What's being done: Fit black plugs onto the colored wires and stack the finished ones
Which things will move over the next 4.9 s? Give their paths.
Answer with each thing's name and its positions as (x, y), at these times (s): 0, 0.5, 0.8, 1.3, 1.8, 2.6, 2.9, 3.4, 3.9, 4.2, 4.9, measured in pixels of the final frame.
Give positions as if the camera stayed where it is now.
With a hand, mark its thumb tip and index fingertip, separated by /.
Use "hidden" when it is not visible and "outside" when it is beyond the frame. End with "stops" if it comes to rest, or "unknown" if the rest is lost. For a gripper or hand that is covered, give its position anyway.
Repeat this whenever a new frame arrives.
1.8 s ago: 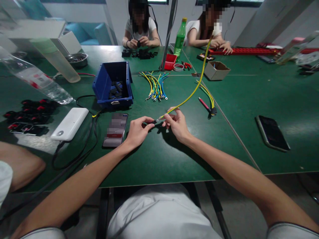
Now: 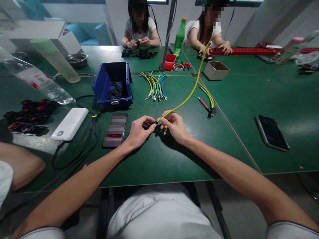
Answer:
yellow wire: (193, 90) (191, 94) (181, 105) (186, 100) (187, 99) (186, 99) (187, 98) (187, 99) (189, 97) (184, 98) (182, 89)
black plug: (153, 123) (153, 123) (150, 122) (150, 123) (151, 123) (152, 124) (152, 124) (153, 123) (157, 122) (157, 121) (160, 122)
right hand: (160, 118)/(163, 117) (160, 119)/(162, 116) (171, 107)/(173, 110) (170, 108)/(173, 110) (170, 109)/(173, 110) (169, 109)/(173, 110) (169, 109)/(173, 110) (170, 109)/(173, 110) (172, 107)/(173, 104) (169, 108)/(173, 103) (165, 116)/(175, 95)

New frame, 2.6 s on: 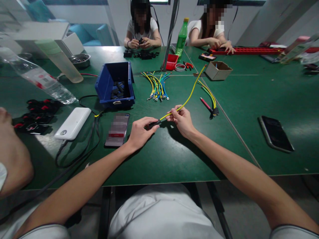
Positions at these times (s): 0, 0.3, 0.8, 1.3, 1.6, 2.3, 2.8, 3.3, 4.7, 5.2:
yellow wire: (188, 99) (189, 98) (189, 99) (191, 97) (186, 98) (184, 89) (193, 84) (206, 79) (212, 89) (212, 89)
black plug: (154, 123) (154, 123) (155, 123) (158, 122) (159, 120) (162, 121) (177, 116) (199, 109) (213, 111) hidden
right hand: (172, 109)/(175, 110) (172, 109)/(175, 110) (172, 109)/(175, 110) (174, 106)/(175, 104) (172, 108)/(175, 103) (167, 115)/(177, 95) (180, 108)/(188, 89) (198, 102)/(202, 87) (211, 104)/(215, 100) (206, 105)/(213, 98)

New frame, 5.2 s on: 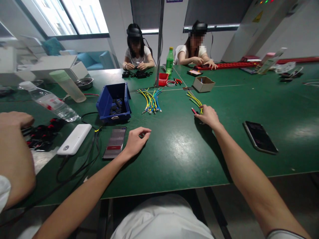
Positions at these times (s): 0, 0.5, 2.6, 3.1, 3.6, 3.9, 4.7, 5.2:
left hand: (149, 133)/(152, 133) (121, 108)/(122, 106) unknown

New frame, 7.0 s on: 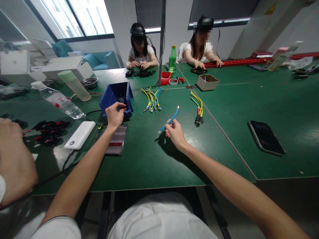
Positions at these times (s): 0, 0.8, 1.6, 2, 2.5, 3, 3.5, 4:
black plug: (122, 108) (144, 137) (148, 134) stops
left hand: (125, 108)/(126, 106) (148, 137)/(150, 136) (149, 135)/(148, 136) (149, 135)/(146, 135) stops
right hand: (166, 126)/(167, 124) (162, 125)/(165, 125) (160, 127)/(166, 124) (160, 128)/(165, 125) (159, 129)/(164, 126) (158, 129)/(164, 126) stops

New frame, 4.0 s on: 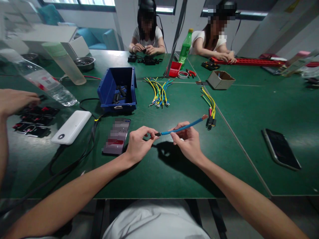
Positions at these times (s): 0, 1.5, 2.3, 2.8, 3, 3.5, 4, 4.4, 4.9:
blue wire: (184, 127) (180, 128) stops
left hand: (157, 136)/(154, 139) (157, 138)/(154, 140) (159, 139)/(156, 143) (159, 138)/(158, 135) (158, 136)/(158, 132) stops
right hand: (171, 134)/(176, 130) (168, 134)/(174, 131) (167, 134)/(173, 131) (169, 132)/(173, 129) (171, 130)/(175, 128) (170, 131)/(174, 128) (169, 131)/(174, 129) (169, 131)/(172, 129) (167, 133)/(170, 130)

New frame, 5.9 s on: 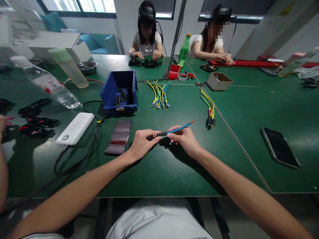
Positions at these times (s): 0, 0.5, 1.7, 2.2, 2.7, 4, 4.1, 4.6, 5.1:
blue wire: (177, 129) (178, 128) (185, 116) (197, 107) hidden (210, 112) (210, 112) (209, 112) (205, 107)
black plug: (160, 134) (161, 133) (174, 128) (187, 122) hidden (210, 122) (209, 122) (210, 122) hidden
left hand: (162, 138)/(162, 134) (161, 137)/(162, 133) (164, 137)/(167, 134) (126, 92)/(127, 91) (128, 100)/(125, 96) (124, 102)/(126, 98) stops
right hand: (167, 135)/(168, 132) (168, 132)/(170, 131) (178, 123)/(176, 117) (192, 115)/(190, 107) unknown

